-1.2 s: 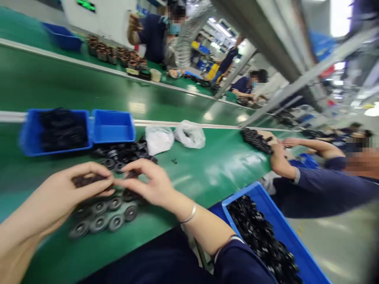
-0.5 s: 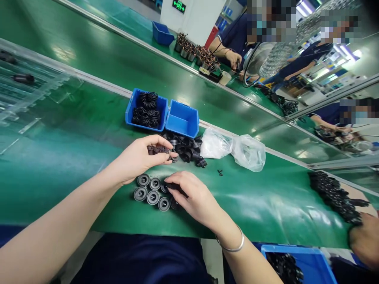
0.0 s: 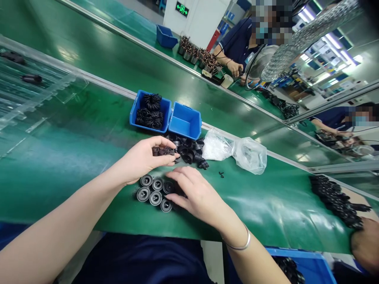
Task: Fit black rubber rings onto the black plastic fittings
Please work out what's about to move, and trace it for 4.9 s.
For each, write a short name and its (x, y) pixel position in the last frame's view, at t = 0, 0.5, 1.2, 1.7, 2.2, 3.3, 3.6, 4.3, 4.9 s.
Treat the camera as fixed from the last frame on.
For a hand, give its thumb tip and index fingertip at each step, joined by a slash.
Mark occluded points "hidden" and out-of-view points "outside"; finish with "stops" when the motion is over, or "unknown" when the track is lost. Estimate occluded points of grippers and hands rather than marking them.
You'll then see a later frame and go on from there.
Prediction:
bunch of black rubber rings: (164, 151) (175, 162) (166, 152) (166, 152) (163, 164) (152, 146) (152, 147) (155, 145) (156, 149)
black rubber ring: hidden (187, 170) (171, 208) (176, 206) hidden hidden hidden (176, 205) (176, 205)
black rubber ring: hidden hidden hidden hidden (175, 169) (155, 184) (153, 185) (166, 187) (166, 187)
black rubber ring: hidden hidden hidden hidden hidden hidden hidden (174, 163) (156, 200)
left hand: (179, 158)/(177, 148) (184, 170)/(188, 156) (181, 158)/(182, 149) (180, 160)/(181, 149) (177, 174)/(179, 160) (161, 151)/(163, 143) (161, 153)/(163, 144) (166, 151)/(166, 143) (164, 151)/(168, 145)
right hand: (171, 193)/(169, 176) (178, 177)/(183, 162) (173, 214)/(161, 205) (168, 213)/(168, 185) (170, 174)/(172, 167) (159, 190)/(149, 183) (157, 192)/(151, 178) (175, 172)/(173, 166) (159, 205)/(148, 198)

